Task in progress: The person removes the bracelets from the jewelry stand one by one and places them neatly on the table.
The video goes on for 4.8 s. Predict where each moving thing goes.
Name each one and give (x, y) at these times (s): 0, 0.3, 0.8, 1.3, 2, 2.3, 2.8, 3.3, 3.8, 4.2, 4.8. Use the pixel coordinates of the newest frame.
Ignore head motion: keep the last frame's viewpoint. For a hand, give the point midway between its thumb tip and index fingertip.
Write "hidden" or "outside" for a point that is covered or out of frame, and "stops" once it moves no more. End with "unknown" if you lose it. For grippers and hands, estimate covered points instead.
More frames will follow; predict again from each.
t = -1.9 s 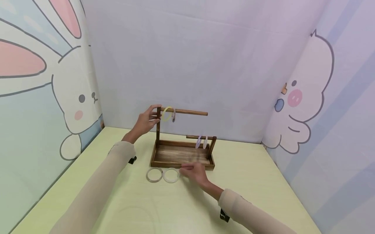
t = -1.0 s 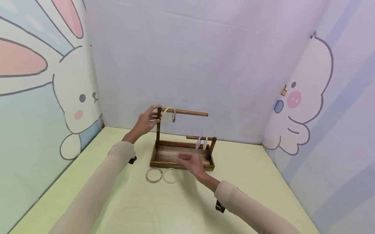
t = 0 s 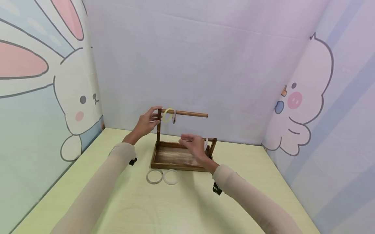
gray-brown marbled bangle: (174, 117) (174, 117) (174, 117) (174, 117) (175, 116) (175, 116) (176, 116) (178, 117) (184, 118) (189, 119) (193, 119)
right hand: (179, 139) (179, 135) (176, 128) (175, 122) (173, 120) (173, 120) (174, 121) (177, 122) (183, 122) (188, 123) (193, 124)

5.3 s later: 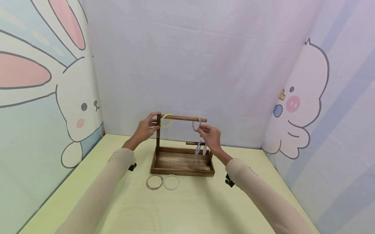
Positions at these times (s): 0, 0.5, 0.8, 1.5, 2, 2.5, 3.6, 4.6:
gray-brown marbled bangle: (196, 124) (200, 125) (204, 125) (208, 128) (205, 133) (201, 139) (192, 162) (188, 178)
right hand: (198, 128) (203, 128) (208, 127) (214, 130) (212, 135) (207, 142) (199, 164) (194, 180)

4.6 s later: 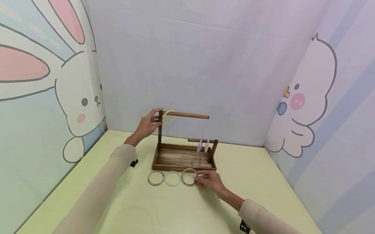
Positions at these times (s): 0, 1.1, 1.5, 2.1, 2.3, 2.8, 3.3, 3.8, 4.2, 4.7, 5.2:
right hand: (196, 178) (197, 180) (197, 180) (197, 180) (198, 179) (196, 174) (192, 167) (189, 162) (187, 157) (182, 150) (180, 141)

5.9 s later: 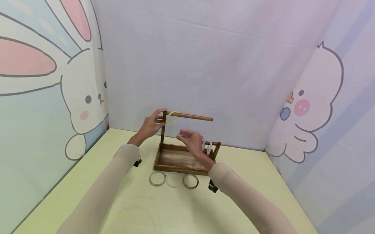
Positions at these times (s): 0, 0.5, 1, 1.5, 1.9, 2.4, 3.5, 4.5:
yellow bangle: (172, 118) (172, 118) (172, 118) (172, 118) (173, 118) (173, 118) (177, 119) (188, 121)
right hand: (177, 134) (172, 128) (171, 123) (167, 120) (164, 120) (165, 119) (174, 120) (192, 121)

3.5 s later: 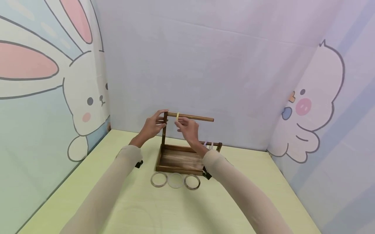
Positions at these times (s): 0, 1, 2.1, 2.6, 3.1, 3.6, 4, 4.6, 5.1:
yellow bangle: (178, 120) (190, 121) (203, 124) (206, 124) (208, 125) (212, 124) (216, 125) (217, 131) (215, 137)
right hand: (175, 120) (193, 122) (207, 124) (211, 125) (214, 125) (217, 125) (221, 126) (224, 132) (223, 138)

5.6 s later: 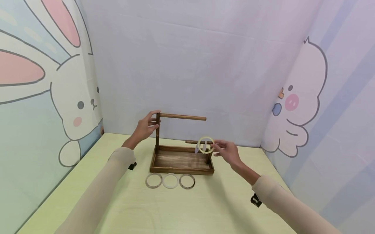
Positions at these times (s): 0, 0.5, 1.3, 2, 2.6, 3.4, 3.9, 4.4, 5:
yellow bangle: (206, 145) (208, 159) (204, 179) (203, 180) stops
right hand: (213, 145) (215, 158) (210, 177) (210, 180) (211, 181) (210, 182) (211, 182) (211, 179) (208, 172)

